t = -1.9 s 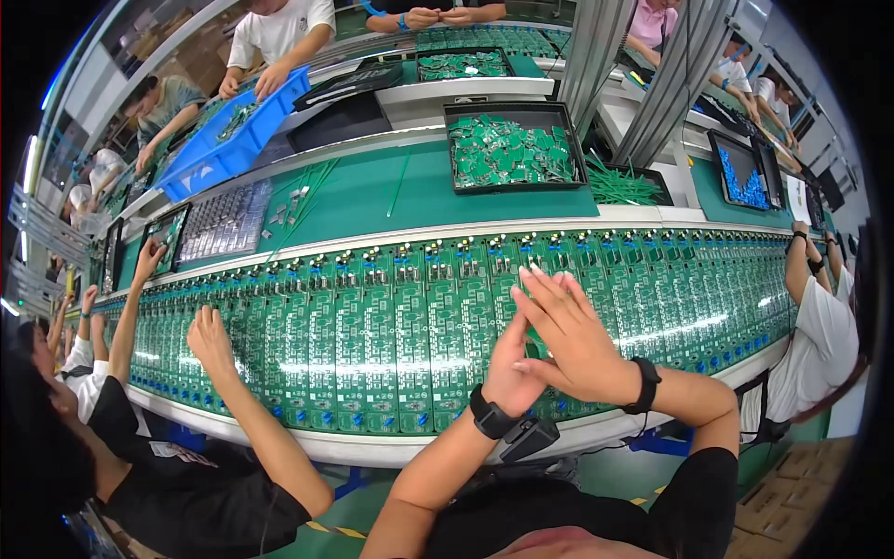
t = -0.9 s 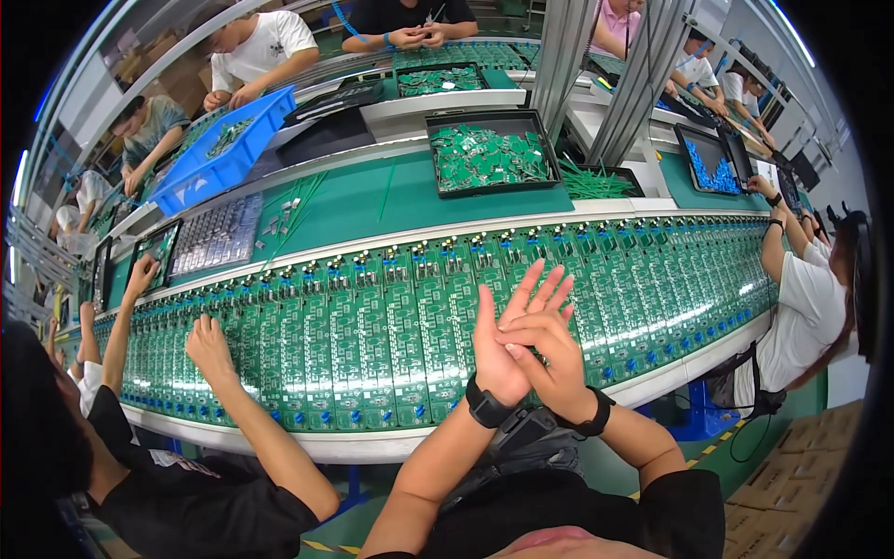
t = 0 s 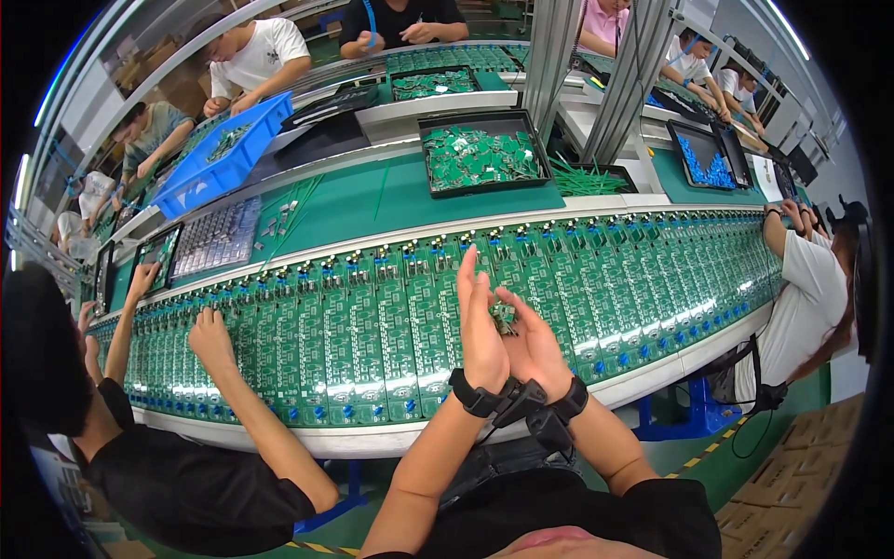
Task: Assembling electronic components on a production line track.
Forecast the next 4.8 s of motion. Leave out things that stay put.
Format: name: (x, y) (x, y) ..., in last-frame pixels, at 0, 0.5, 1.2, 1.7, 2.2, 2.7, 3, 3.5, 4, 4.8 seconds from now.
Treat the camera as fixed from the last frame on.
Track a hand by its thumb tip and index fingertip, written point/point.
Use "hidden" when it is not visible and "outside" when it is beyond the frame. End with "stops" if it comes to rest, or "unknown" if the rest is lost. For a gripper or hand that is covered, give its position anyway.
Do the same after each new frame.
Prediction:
small handful of green circuit boards: (503, 316) (516, 308) (545, 204) hidden hidden hidden hidden hidden hidden hidden
small green circuit board: hidden hidden hidden hidden hidden hidden hidden (560, 285) (559, 282) (600, 295)
left hand: (481, 277)/(484, 254) (454, 276)/(471, 241) (495, 282)/(505, 288) (508, 285)/(515, 292) (510, 288)/(520, 295) (510, 278)/(524, 273) (539, 286)/(553, 279) (549, 287)/(551, 286) (550, 284)/(550, 283) (543, 287)/(552, 294)
right hand: (518, 296)/(499, 288) (529, 289)/(515, 279) (558, 185)/(542, 180) (510, 116)/(506, 109) (494, 119)/(490, 113) (508, 286)/(487, 237) (532, 301)/(517, 250) (571, 290)/(564, 274) (570, 289)/(564, 274) (605, 301)/(602, 286)

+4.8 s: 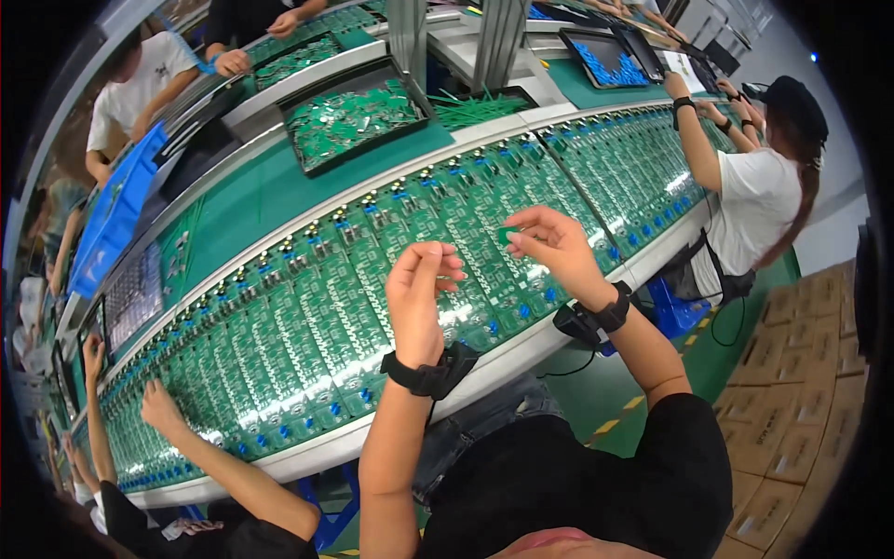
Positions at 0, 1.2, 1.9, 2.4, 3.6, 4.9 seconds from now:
small green circuit board: (508, 235) (588, 144) (581, 142) (582, 140) hidden hidden
left hand: (432, 246)/(446, 251) (364, 424)/(375, 439) (353, 419)/(369, 432) (359, 417)/(372, 431) (372, 410)/(384, 423) (375, 131)/(359, 123)
right hand: (517, 240)/(509, 224) (595, 146)/(589, 137) (588, 144)/(586, 137) (590, 139)/(586, 137) (438, 106)/(439, 98) (574, 136)/(567, 126)

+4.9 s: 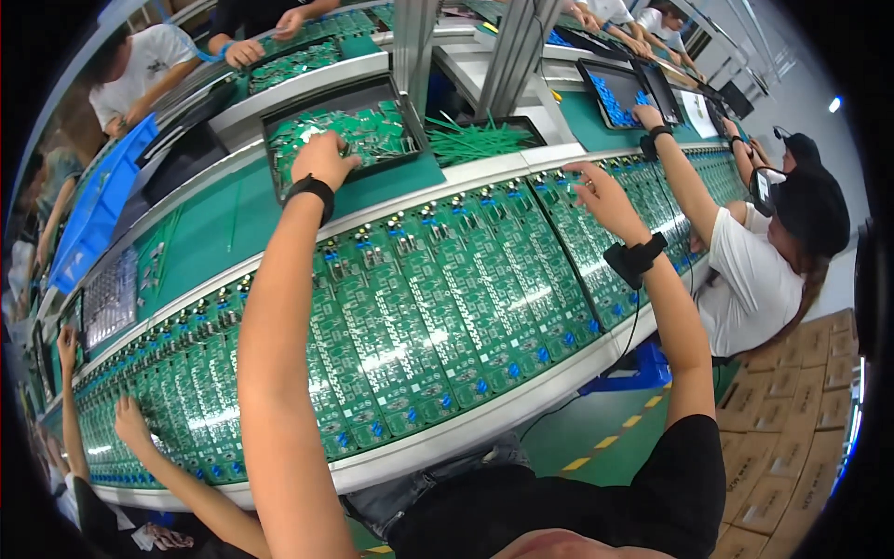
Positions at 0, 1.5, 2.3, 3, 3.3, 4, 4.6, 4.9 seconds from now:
small green circuit board: hidden hidden (573, 164) (603, 184) (600, 182) hidden hidden hidden
small green circuit board: hidden hidden hidden (327, 159) (316, 157) (324, 146) (333, 151) (371, 159)
left hand: (356, 158)/(340, 147) (373, 140)/(374, 139) (420, 137)/(421, 162) (340, 169)/(328, 164) (332, 158)/(322, 157) (323, 149)/(320, 141) (338, 152)/(334, 145) (369, 158)/(365, 152)
right hand: (573, 186)/(567, 173) (572, 184)/(573, 178) (573, 165)/(575, 162) (605, 189)/(604, 180) (604, 186)/(601, 180) (603, 181)/(599, 177) stops

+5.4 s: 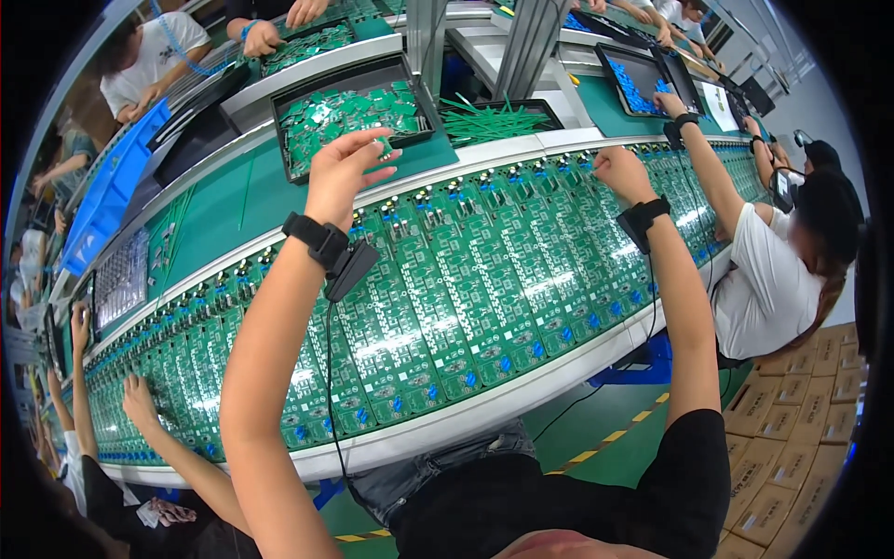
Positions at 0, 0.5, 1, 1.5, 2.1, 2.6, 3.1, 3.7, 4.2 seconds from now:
small green circuit board: (384, 145) (504, 175) (547, 188) (607, 184) (604, 180) hidden hidden hidden hidden
left hand: (384, 144)/(387, 133) (486, 183)/(496, 166) (452, 173)/(456, 152) (344, 155)/(340, 150) (350, 155)/(344, 154) stops
right hand: (601, 167)/(601, 163) (521, 173)/(492, 188) (555, 176)/(548, 191) (607, 182)/(612, 191) (603, 182)/(611, 184) (603, 170)/(606, 168) (601, 165)/(599, 160) (597, 169)/(597, 165) (593, 172)/(594, 171)

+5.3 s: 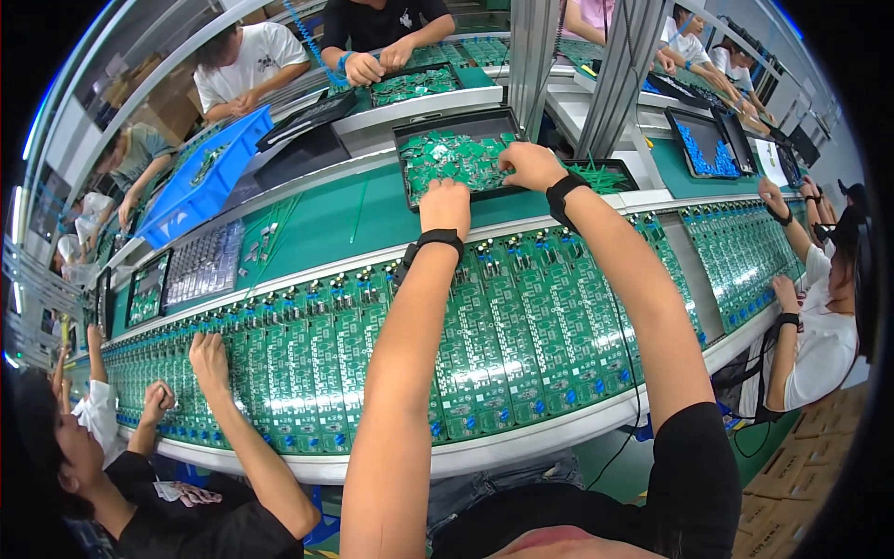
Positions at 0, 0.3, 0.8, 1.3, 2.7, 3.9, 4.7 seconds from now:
large handful of green circuit boards: hidden hidden hidden hidden (476, 159) (485, 153) (484, 140)
right hand: (511, 181)/(507, 170) (509, 181)/(505, 169) (505, 170)/(502, 162) (468, 153)/(472, 130) (463, 169)/(474, 148) (476, 144)/(491, 150) (484, 97)/(483, 112)

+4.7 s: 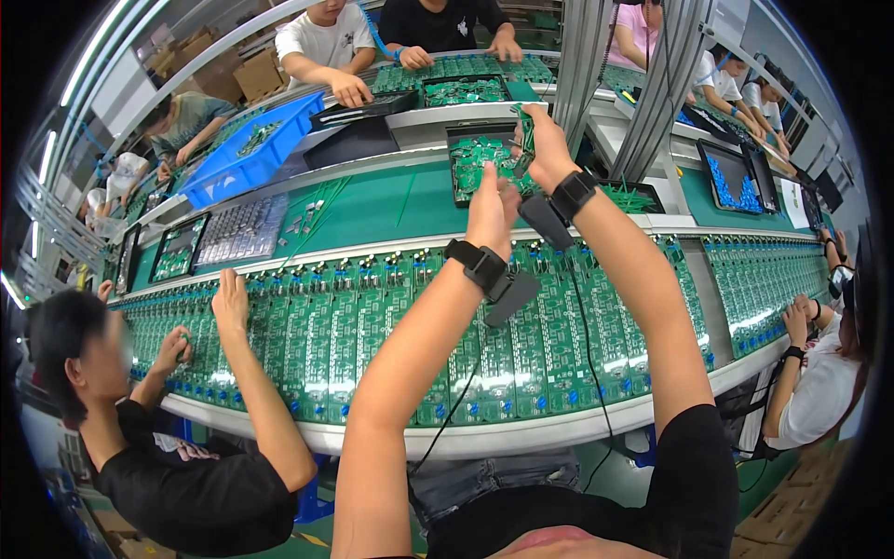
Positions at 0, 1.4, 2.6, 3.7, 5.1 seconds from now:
large handful of green circuit boards: (521, 145) (520, 344) hidden (530, 340) (492, 341)
left hand: (498, 166)/(513, 185) (505, 307)/(533, 286) (508, 317)/(536, 306) (523, 307)/(537, 307) (482, 308)/(493, 309)
right hand: (525, 106)/(523, 120) (513, 350)/(520, 338) (506, 332)/(524, 329) (699, 283)/(711, 293) (430, 68)/(441, 76)

